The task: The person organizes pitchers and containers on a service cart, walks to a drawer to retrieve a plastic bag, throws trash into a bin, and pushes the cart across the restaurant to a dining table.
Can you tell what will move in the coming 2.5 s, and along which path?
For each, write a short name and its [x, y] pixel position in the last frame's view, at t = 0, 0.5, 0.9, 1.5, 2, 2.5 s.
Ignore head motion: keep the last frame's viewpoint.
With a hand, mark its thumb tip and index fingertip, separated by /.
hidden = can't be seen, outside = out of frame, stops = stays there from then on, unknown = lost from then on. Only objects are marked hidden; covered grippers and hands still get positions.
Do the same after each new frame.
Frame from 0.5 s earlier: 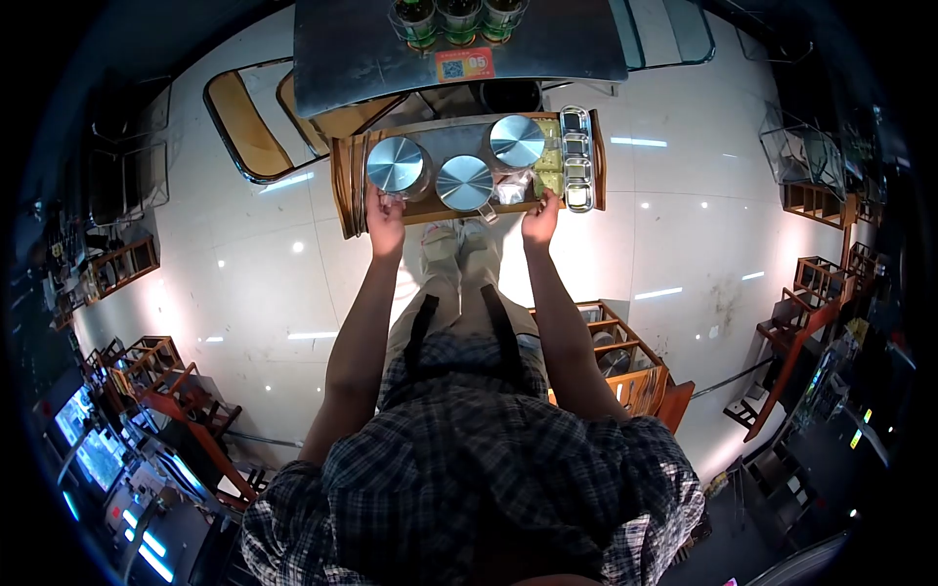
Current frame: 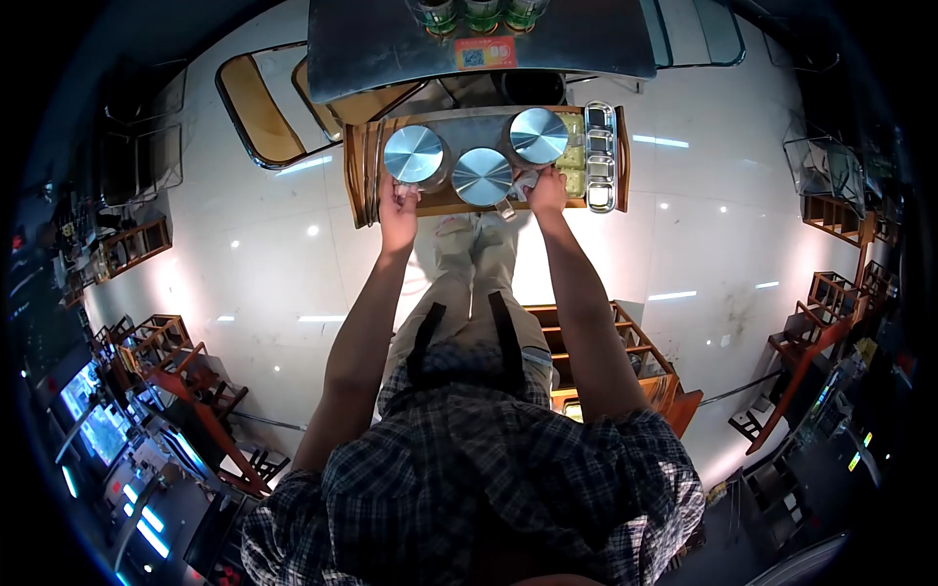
right hand: [528, 187]/[544, 165] [506, 209]/[528, 177] [520, 208]/[529, 186] [537, 195]/[536, 192] [518, 208]/[527, 179] [502, 221]/[510, 188]

